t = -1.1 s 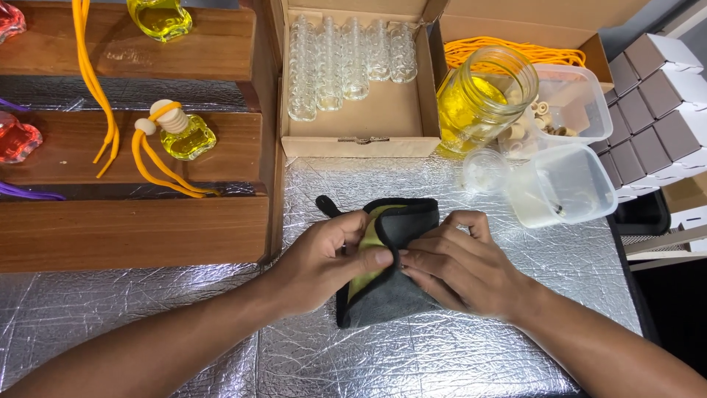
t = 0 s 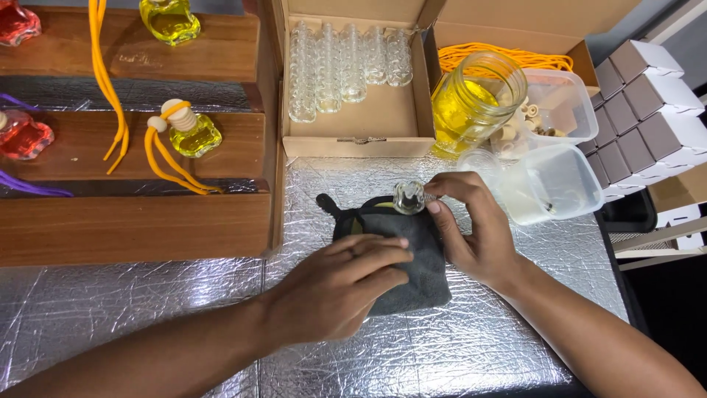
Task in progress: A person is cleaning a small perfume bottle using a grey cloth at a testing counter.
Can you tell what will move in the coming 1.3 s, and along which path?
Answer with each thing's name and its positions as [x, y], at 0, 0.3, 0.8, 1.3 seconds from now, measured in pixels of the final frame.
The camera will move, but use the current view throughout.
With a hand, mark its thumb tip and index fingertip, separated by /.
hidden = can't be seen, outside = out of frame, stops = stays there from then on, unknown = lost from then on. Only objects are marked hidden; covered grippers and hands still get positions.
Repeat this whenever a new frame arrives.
grey cloth with yellow lining: [392, 258] [390, 265] [373, 326] [228, 354]
left hand: [379, 281]/[406, 277] [383, 311]/[399, 291] [417, 378]/[415, 313] outside/[275, 335]
right hand: [433, 205]/[433, 191] [440, 195]/[438, 184] [413, 205]/[397, 183] [418, 207]/[405, 173]

